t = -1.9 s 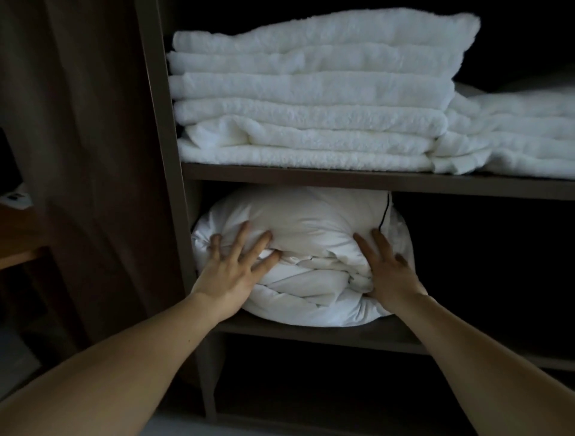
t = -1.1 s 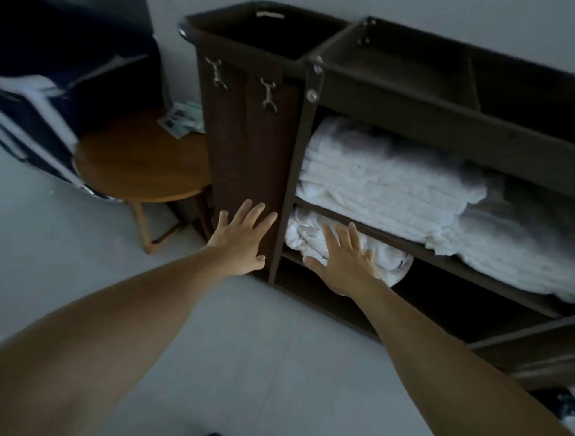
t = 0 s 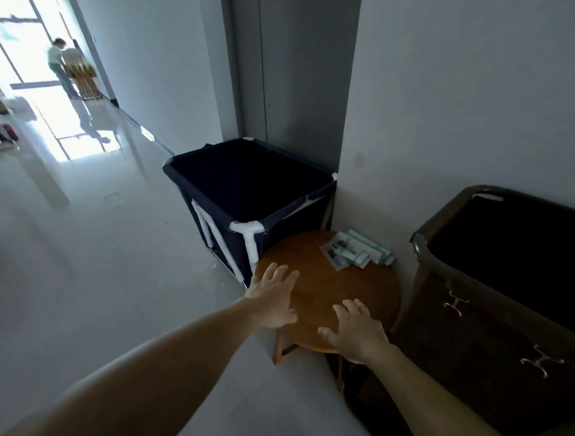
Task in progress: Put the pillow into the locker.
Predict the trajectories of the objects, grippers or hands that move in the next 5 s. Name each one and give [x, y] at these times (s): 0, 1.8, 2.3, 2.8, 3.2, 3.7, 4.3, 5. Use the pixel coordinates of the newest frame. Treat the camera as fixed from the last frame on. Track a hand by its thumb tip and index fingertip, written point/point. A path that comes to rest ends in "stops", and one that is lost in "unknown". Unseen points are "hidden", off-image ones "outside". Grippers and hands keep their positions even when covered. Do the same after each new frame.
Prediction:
translucent white toiletry packet: [337, 253] hidden [319, 250] [317, 237] [326, 205] [366, 162] outside outside
translucent white toiletry packet: [349, 249] [349, 249] [340, 245] [339, 237] [343, 216] [373, 169] outside hidden

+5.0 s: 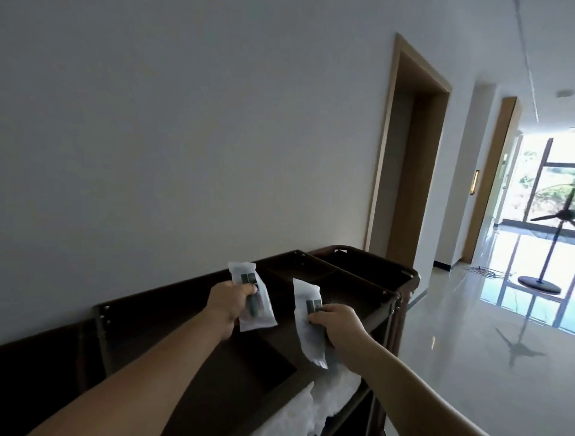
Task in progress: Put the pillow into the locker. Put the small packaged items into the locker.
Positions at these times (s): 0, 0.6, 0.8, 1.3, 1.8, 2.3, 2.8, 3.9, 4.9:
translucent white toiletry packet: [252, 297] [232, 263] [223, 266] [182, 290] [197, 282] [226, 275] [233, 295] hidden hidden
translucent white toiletry packet: [310, 322] [267, 267] [252, 271] [217, 299] [223, 296] stops
left hand: [254, 290]/[254, 291] [235, 258]/[235, 262] [225, 261]/[227, 263] [182, 284]/[183, 284] [197, 276]/[198, 275] [222, 267]/[223, 271] [197, 286]/[198, 290] unknown
right hand: [309, 321]/[306, 324] [265, 266]/[265, 267] [253, 270]/[253, 273] [214, 296]/[214, 297] [220, 286]/[230, 292] [230, 275]/[234, 276] [238, 300]/[243, 300] outside outside

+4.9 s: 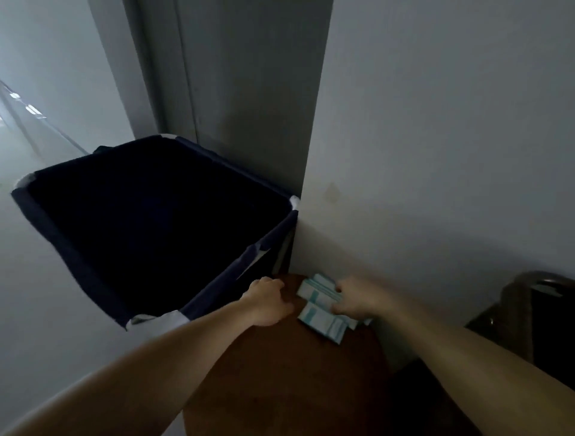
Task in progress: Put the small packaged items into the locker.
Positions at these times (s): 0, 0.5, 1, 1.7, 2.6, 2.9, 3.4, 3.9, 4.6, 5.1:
small white and teal sachet: [318, 319] [318, 319] [315, 320] [306, 314] [395, 245] outside hidden hidden hidden hidden
small white and teal sachet: hidden [324, 300] [324, 300] [321, 298] [422, 261] outside hidden hidden hidden outside
left hand: [296, 303]/[285, 280] [304, 304]/[301, 303] [307, 315]/[306, 315] [301, 312]/[301, 314] [401, 263]/[406, 258] outside unknown
right hand: [328, 308]/[341, 301] [325, 321]/[336, 321] [320, 329]/[330, 313] [314, 310]/[323, 308] [418, 281]/[421, 284] outside unknown

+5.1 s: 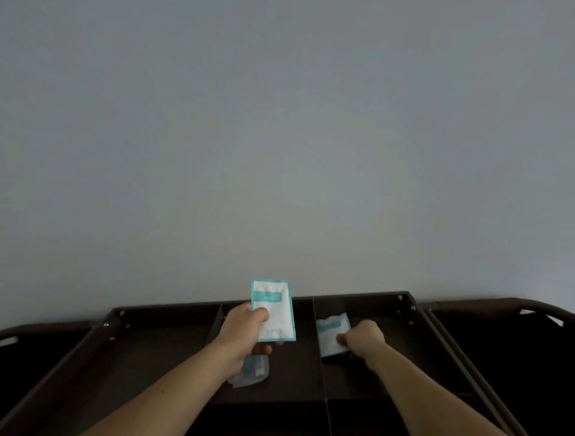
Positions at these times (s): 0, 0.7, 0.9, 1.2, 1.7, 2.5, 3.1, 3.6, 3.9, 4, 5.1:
small white and teal sachet: [273, 310] [323, 307] [332, 309] [353, 335] [351, 335] [346, 340] stops
left hand: [265, 316]/[274, 311] [317, 312]/[326, 309] [322, 312]/[331, 318] [293, 314]/[297, 319] [269, 320]/[272, 324] outside outside outside outside outside outside
right hand: [339, 340]/[349, 343] [328, 299]/[335, 310] [336, 309]/[341, 306] [353, 333]/[368, 336] [361, 327]/[371, 323] outside/[26, 397] outside outside outside outside outside

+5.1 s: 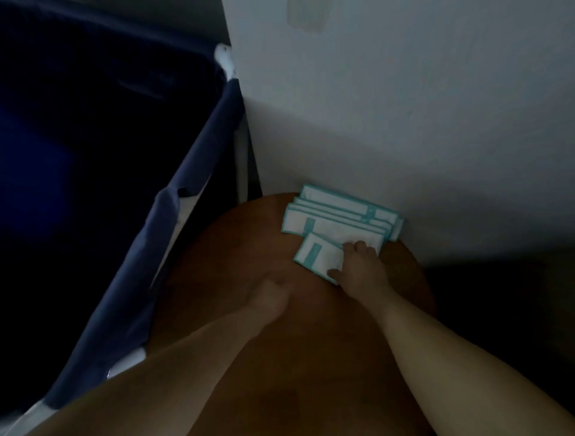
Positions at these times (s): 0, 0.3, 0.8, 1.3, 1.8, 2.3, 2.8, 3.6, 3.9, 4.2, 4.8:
small white and teal sachet: [320, 257] [311, 268] [293, 273] [285, 276] [291, 294] hidden hidden hidden hidden hidden hidden
small white and teal sachet: [349, 258] [349, 258] [334, 264] [334, 285] [393, 293] hidden hidden hidden hidden hidden hidden
left hand: [290, 284]/[288, 283] [298, 281]/[298, 282] [291, 273]/[292, 267] [282, 275]/[281, 271] [274, 282]/[286, 262] unknown
right hand: [328, 269]/[345, 250] [322, 274]/[332, 273] [334, 260]/[341, 246] [334, 293]/[339, 273] [399, 322]/[393, 309] unknown

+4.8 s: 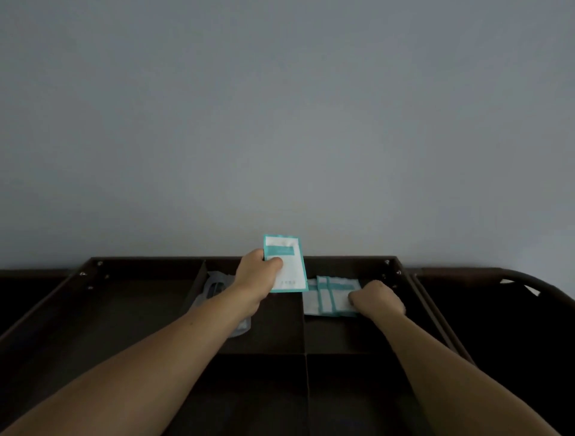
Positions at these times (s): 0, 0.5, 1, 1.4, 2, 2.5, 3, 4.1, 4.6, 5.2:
small white and teal sachet: [285, 263] [322, 264] [362, 287] [362, 295] [362, 296] hidden hidden hidden hidden hidden
left hand: [277, 262]/[280, 261] [308, 258]/[313, 259] [307, 263]/[310, 265] [285, 262]/[288, 264] [223, 285]/[214, 276] outside outside outside outside outside
right hand: [356, 297]/[366, 300] [336, 252]/[335, 268] [373, 287]/[374, 290] [376, 292]/[382, 282] [262, 277]/[277, 278] outside outside outside outside outside

